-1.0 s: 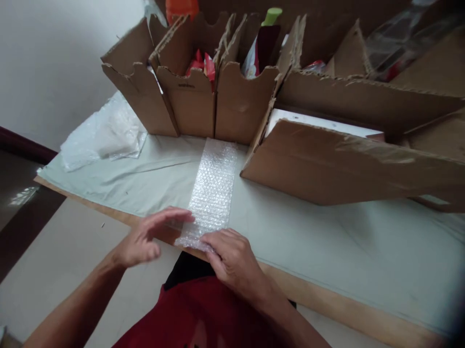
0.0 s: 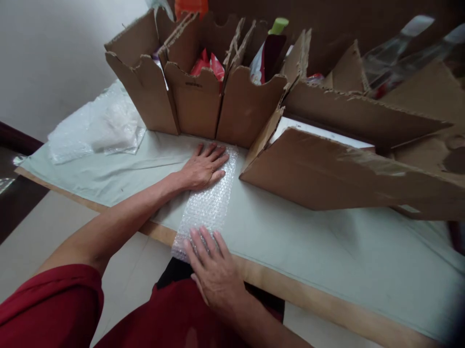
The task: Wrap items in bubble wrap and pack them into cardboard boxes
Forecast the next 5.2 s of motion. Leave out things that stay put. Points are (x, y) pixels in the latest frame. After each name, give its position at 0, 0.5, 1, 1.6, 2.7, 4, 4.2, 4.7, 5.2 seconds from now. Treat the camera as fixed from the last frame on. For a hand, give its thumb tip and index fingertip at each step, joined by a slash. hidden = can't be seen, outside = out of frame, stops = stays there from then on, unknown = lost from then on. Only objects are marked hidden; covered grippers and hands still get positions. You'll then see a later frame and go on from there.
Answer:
bubble wrap sheet: (207, 205) (203, 210) (205, 199) (209, 192) (210, 191) (212, 200) (213, 199) (212, 207) (216, 221)
left hand: (222, 172)/(228, 157) (222, 171)/(225, 151) (163, 217)/(182, 200) (185, 215)/(190, 190) (188, 219)/(193, 209) (198, 211)/(201, 201) (200, 216)/(204, 199) (202, 207)/(201, 191) (220, 235)/(222, 216)
right hand: (188, 269)/(184, 242) (224, 268)/(203, 253) (215, 244)/(203, 239) (219, 237)/(215, 224) (217, 224)/(212, 221) (216, 229)/(216, 214) (218, 224)/(216, 213) (216, 225)/(217, 209) (227, 241)/(225, 227)

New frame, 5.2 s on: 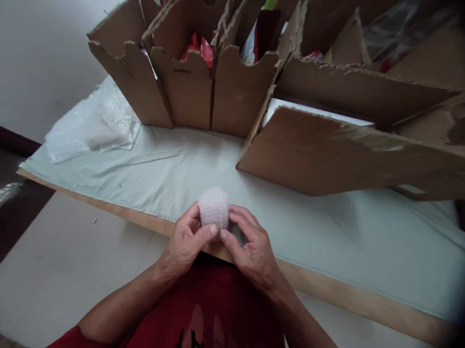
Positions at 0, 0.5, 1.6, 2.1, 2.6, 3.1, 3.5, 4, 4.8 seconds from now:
bubble wrap sheet: (214, 210) (261, 259) hidden (408, 144) (418, 145) (394, 195) (402, 243) outside (390, 212)
cardboard box with white carton: (338, 138) (338, 138) (338, 138) (338, 138) (349, 142) (332, 168) (383, 232) outside outside
left hand: (217, 222)/(220, 205) (257, 270)/(273, 252) (264, 215)/(272, 212) (267, 211)/(271, 211) (280, 156)/(259, 124) (225, 195)/(208, 168) (249, 219)/(230, 184) (322, 192)/(320, 153) (336, 226)/(333, 171)
right hand: (225, 229)/(223, 215) (265, 266)/(258, 252) unknown

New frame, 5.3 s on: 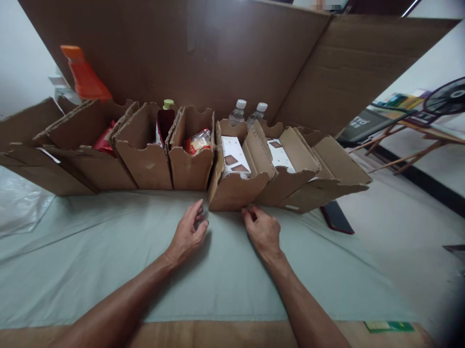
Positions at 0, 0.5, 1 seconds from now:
cardboard box with white carton: (238, 169) (235, 152) (235, 152)
right hand: (242, 212)/(244, 221) (207, 206)/(205, 185) (204, 177)/(203, 154)

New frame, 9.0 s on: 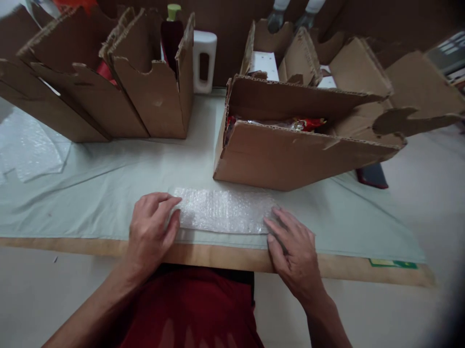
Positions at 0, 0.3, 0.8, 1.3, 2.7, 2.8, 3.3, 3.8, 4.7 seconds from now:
bubble wrap sheet: (224, 211) (223, 211) (227, 212) (220, 211) (201, 221) (198, 220) (190, 205) (188, 199) (187, 198)
left hand: (174, 209)/(181, 201) (201, 221)/(215, 209) (202, 230)/(212, 210) (218, 233)/(217, 203) (176, 171)/(177, 152) (175, 179)/(180, 160) (180, 248)/(189, 239) (181, 229)/(180, 208) (178, 236)/(185, 233)
right hand: (272, 233)/(262, 220) (241, 221)/(227, 210) (258, 224)/(266, 199) (221, 223)/(219, 201) (219, 259)/(222, 228) (213, 259)/(206, 237) (217, 250)/(218, 226) (201, 222)/(202, 200) (208, 240)/(193, 229)

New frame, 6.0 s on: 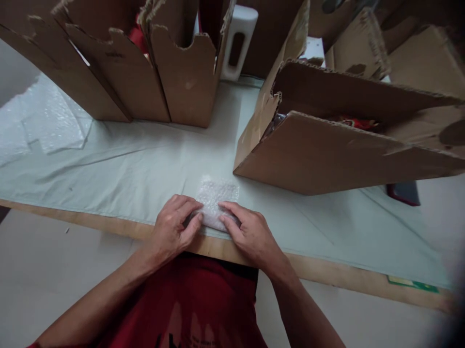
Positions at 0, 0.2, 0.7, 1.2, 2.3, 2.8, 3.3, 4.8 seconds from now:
cardboard box with snack bag: (341, 133) (341, 133) (341, 133) (341, 133) (350, 153) (346, 148) (358, 139) (396, 179)
bubble wrap sheet: (217, 203) (217, 201) (213, 205) (226, 198) hidden hidden (398, 154) hidden
left hand: (199, 212)/(205, 208) (199, 205)/(205, 198) (204, 207)/(205, 199) (206, 206)/(204, 194) (282, 162)/(310, 161) (281, 165)/(316, 160) (285, 173)/(260, 107) (227, 215)/(213, 160)
right hand: (224, 214)/(216, 205) (220, 215)/(221, 204) (224, 209)/(218, 200) (228, 206)/(226, 199) unknown

